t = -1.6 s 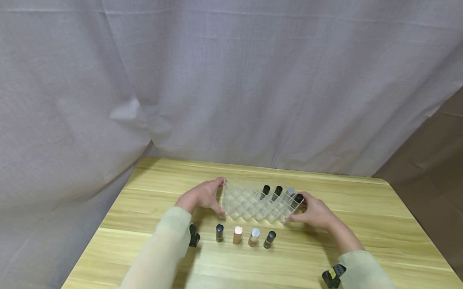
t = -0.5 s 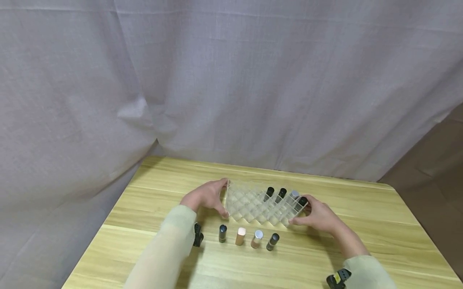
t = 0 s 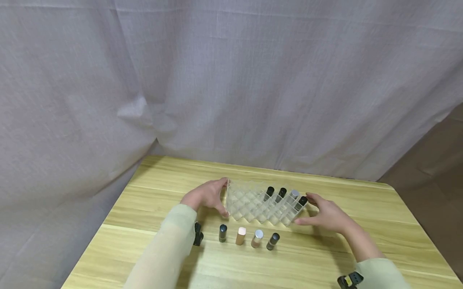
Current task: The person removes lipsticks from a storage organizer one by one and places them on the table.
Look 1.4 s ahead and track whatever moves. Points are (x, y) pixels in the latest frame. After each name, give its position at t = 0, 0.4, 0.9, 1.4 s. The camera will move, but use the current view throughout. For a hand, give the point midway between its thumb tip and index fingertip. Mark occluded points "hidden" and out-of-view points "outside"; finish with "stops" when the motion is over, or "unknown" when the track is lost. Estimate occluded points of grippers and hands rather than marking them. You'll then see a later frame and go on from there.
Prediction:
right hand: (308, 206) (308, 195) (294, 183) (286, 184)

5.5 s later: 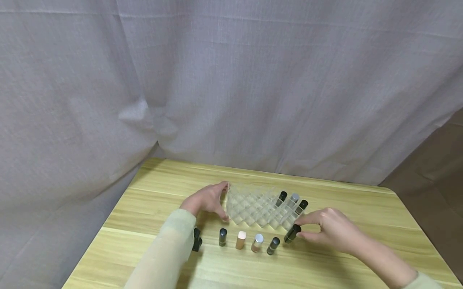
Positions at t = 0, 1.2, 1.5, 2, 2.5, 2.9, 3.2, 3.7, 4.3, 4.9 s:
black lipstick: (292, 234) (290, 248) stops
right hand: (303, 228) (299, 242) (302, 241) (310, 220) (305, 201) (299, 193) (295, 192) (291, 194) (289, 195) (293, 191)

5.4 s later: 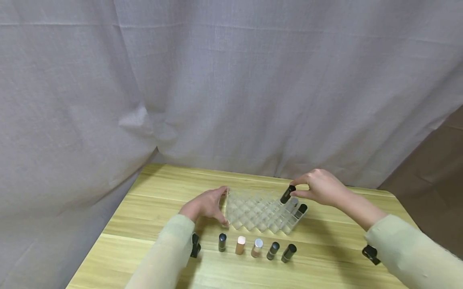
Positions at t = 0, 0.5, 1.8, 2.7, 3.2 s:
black lipstick: (288, 194) (297, 204) (309, 243) (306, 254) (306, 255)
right hand: (298, 190) (307, 200) (319, 237) (314, 248) (315, 250)

